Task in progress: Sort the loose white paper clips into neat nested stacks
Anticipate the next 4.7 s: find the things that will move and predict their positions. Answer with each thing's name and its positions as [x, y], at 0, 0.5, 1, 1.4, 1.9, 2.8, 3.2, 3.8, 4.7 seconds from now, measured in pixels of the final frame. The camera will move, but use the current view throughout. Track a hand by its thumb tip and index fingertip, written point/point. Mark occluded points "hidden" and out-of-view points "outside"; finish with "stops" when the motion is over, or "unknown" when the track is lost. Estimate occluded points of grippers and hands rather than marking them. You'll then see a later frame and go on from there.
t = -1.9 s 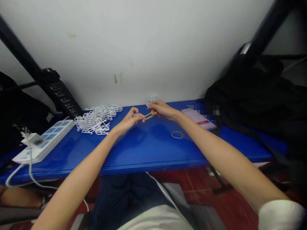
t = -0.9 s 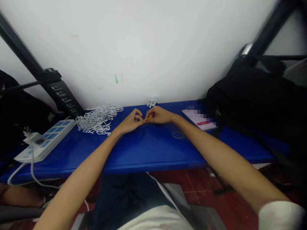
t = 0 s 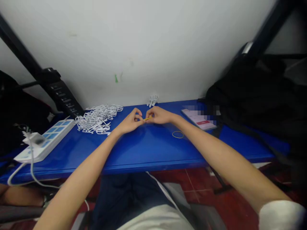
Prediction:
left hand: [146, 122]/[141, 117] [147, 121]/[141, 117] [147, 122]/[142, 117] [146, 123]/[142, 117] [146, 120]/[144, 121] [144, 122]/[144, 123] [146, 120]/[144, 123] [146, 124]/[144, 122] [145, 119]/[144, 120]
right hand: [148, 122]/[147, 122] [147, 122]/[147, 124] [147, 122]/[148, 124] [147, 124]/[148, 123] [147, 123]/[147, 121] [148, 122]/[147, 121] [146, 121]/[149, 124] [148, 122]/[147, 121] [159, 106]/[155, 104]

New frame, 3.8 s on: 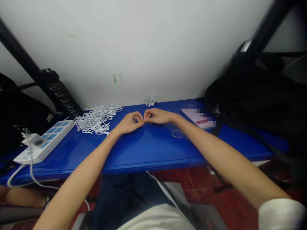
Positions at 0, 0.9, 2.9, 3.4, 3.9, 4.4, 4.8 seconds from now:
bunch of yellow rubber bands: [143, 122] [143, 122] [171, 138] stops
bundle of white paper clips: [152, 100] [152, 100] [134, 108] [135, 111] [129, 107] [132, 107] [132, 107]
left hand: [145, 124]/[143, 122] [144, 119]/[143, 120] [132, 97]/[139, 103] [136, 97]/[139, 104] [133, 99]/[131, 106] [137, 101]/[133, 106] [136, 99]/[134, 105]
right hand: [147, 122]/[146, 121] [158, 105]/[155, 103] [143, 112]/[138, 110] [138, 112]/[137, 111] [137, 110]/[139, 113] [146, 108]/[146, 109] [146, 108]/[145, 111]

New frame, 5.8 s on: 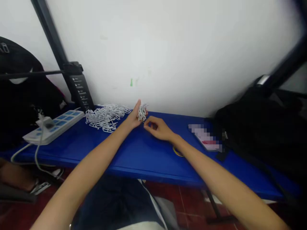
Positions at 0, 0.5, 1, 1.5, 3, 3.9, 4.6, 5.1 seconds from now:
bundle of white paper clips: [142, 112] [141, 111] [142, 110] [143, 111] [161, 118] [162, 113] stops
left hand: [141, 100]/[145, 108] [141, 100]/[144, 105] [140, 98]/[145, 101] [139, 98]/[145, 105] [169, 123]/[171, 111] [158, 102]/[159, 104] [152, 113]/[155, 109] [156, 115]/[155, 114]
right hand: [145, 127]/[145, 127] [151, 124]/[145, 120] [152, 124]/[145, 115] [156, 117]/[151, 119] [149, 129]/[151, 128] [154, 123]/[153, 125] [157, 125]/[155, 127] [158, 125]/[157, 127]

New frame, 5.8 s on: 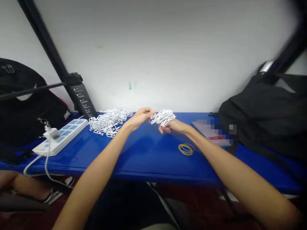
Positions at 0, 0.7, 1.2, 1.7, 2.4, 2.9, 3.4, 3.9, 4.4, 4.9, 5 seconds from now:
bundle of white paper clips: [164, 117] [167, 113] [169, 111] [167, 114] [167, 114] [167, 113] [169, 110] [169, 110] [162, 117] [174, 108] [175, 108]
single pale yellow rubber band: hidden [155, 113] [156, 112] [157, 113] [158, 112] [157, 111] [158, 112] [160, 109] [157, 112] [174, 132] [182, 141]
left hand: [158, 113]/[155, 117] [156, 109]/[154, 113] [158, 108]/[154, 112] [158, 104]/[155, 109] [160, 105]/[157, 108] [158, 105]/[155, 108] [157, 106]/[155, 110] [160, 106]/[157, 108] [159, 103]/[156, 105] [178, 129]/[177, 130] [186, 135]/[184, 136]
right hand: [162, 129]/[162, 134] [165, 126]/[163, 130] [164, 123]/[163, 126] [163, 124]/[162, 127] [163, 125]/[162, 128] [164, 124]/[163, 127] [165, 122]/[164, 125] [164, 119]/[163, 123] [160, 121]/[159, 123] [171, 113]/[170, 119] [172, 113]/[170, 118]

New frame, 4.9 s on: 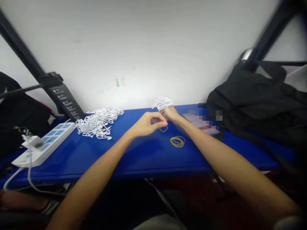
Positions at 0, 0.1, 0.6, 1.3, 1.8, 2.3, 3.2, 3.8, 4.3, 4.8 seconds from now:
single pale yellow rubber band: [164, 127] [171, 136] [177, 135] [161, 130] [160, 129] [159, 128] [161, 127] [170, 123] [180, 140] hidden
left hand: [167, 124]/[166, 125] [174, 129]/[173, 130] [178, 133]/[177, 128] [160, 128]/[160, 128] [159, 126]/[158, 128] [157, 127]/[158, 127] [159, 127]/[159, 128] [171, 128]/[171, 128] [180, 143]/[179, 142] [179, 146]/[179, 145]

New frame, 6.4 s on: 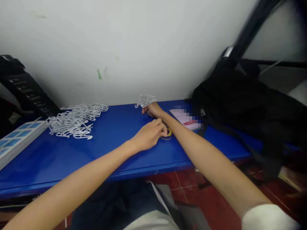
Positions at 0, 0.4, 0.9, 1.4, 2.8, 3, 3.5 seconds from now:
bundle of white paper clips: [146, 100] [146, 100] [142, 105] [135, 114] [134, 117] [135, 120] [132, 119]
left hand: [165, 134]/[165, 137] [167, 138]/[166, 138] [144, 112]/[132, 98] [142, 117]/[141, 107] [126, 108]/[126, 100] [133, 112]/[130, 102] [128, 109]/[129, 110]
right hand: [141, 103]/[142, 113] [144, 106]/[144, 112] [140, 109]/[138, 113] [138, 119]/[135, 120] [138, 110]/[137, 105] [133, 122]/[129, 109] [136, 114]/[133, 108]

